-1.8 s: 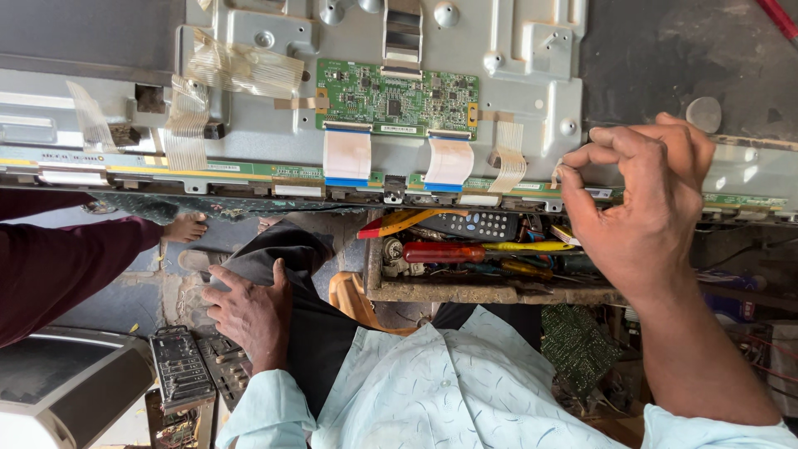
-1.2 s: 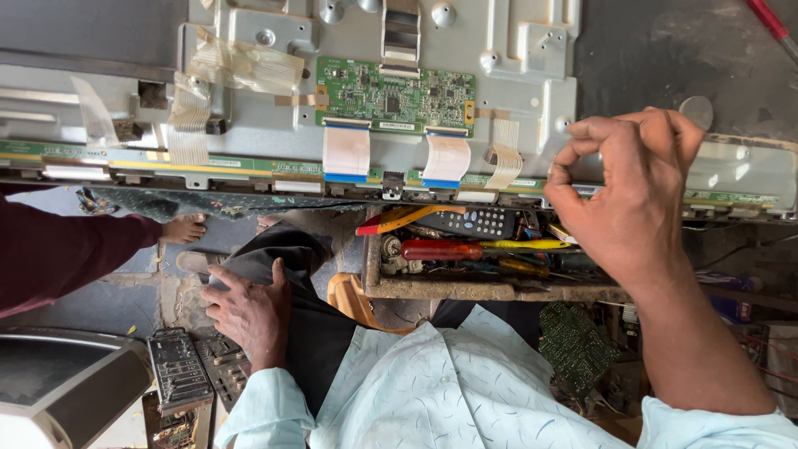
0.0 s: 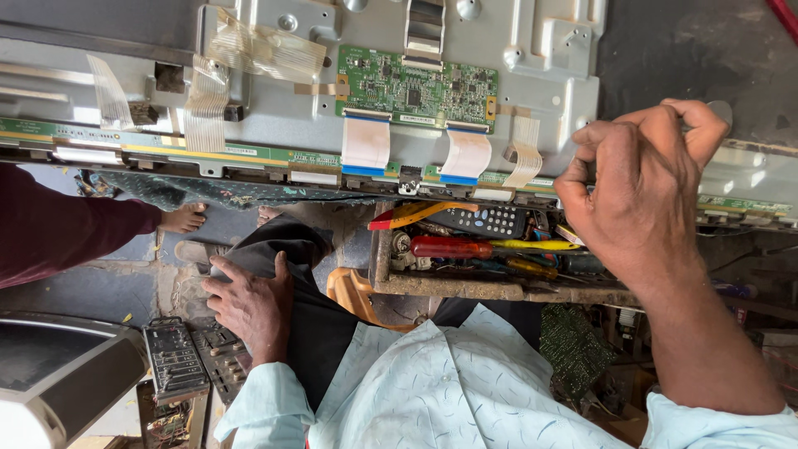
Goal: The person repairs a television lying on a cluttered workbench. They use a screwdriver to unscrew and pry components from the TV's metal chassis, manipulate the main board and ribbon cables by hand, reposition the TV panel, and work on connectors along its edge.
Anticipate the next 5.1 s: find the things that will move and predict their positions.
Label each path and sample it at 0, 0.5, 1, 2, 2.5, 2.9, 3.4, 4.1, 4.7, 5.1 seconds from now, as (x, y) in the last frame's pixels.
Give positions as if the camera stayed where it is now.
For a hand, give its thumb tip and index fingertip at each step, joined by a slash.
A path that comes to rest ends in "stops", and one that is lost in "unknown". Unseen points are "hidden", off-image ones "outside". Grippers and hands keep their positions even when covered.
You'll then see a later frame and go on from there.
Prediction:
right hand: (589, 154)/(594, 138) (584, 169)/(594, 160) (582, 171)/(587, 170) (584, 163)/(605, 147) (589, 153)/(595, 143) (590, 158)/(593, 135) (593, 168)/(603, 159) (598, 161)/(607, 175) (595, 153)/(603, 160) (598, 166)/(601, 165)

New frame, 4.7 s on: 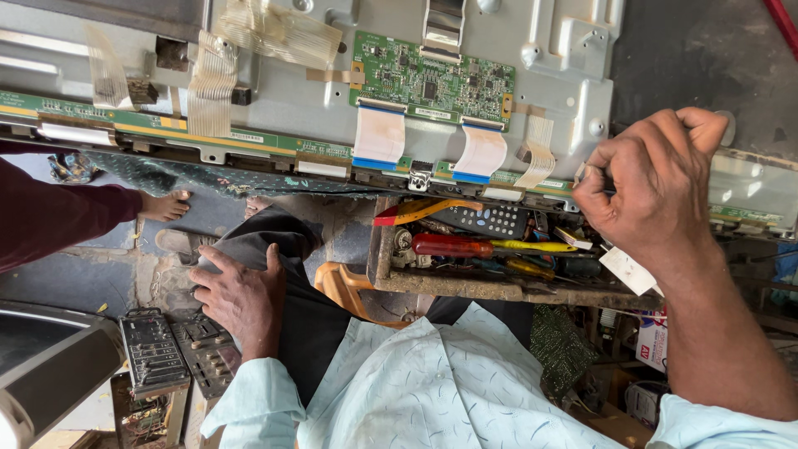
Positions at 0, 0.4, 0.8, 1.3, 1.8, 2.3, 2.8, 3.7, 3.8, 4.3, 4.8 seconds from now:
left hand: (276, 249)/(197, 250) (276, 249)/(196, 249) (276, 249)/(196, 249) (275, 248)/(197, 249) (281, 244)/(202, 245) (224, 218)/(143, 215) (46, 64)/(57, 79) (43, 44)/(34, 52) (41, 46)/(35, 64) (51, 45)/(56, 58) (62, 61)/(67, 57)
right hand: (599, 157)/(607, 164) (601, 170)/(605, 168) (596, 184)/(609, 187) (585, 213)/(597, 211) (523, 256)/(534, 251) (401, 252)/(393, 231) (300, 137)/(260, 92) (268, 94)/(261, 79) (266, 93)/(260, 83) (256, 99)/(236, 88) (254, 95)/(234, 89)

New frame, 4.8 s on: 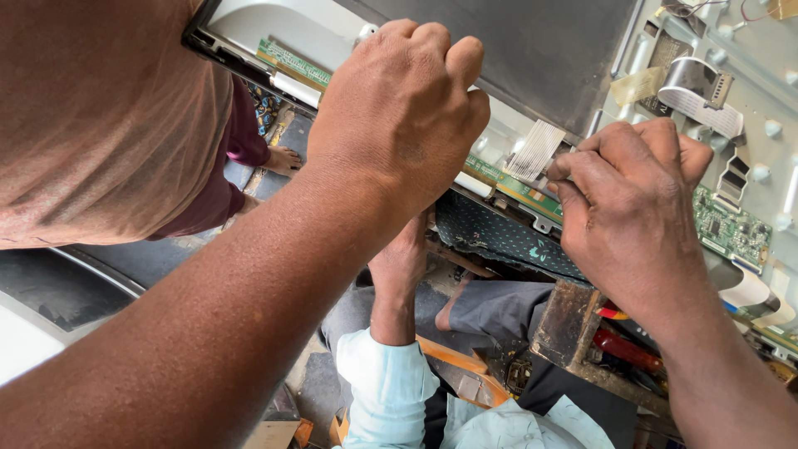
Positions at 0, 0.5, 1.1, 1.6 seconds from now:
left hand: (449, 124)/(449, 121) (452, 133)/(448, 133) (444, 117)/(435, 115) (456, 100)/(462, 100)

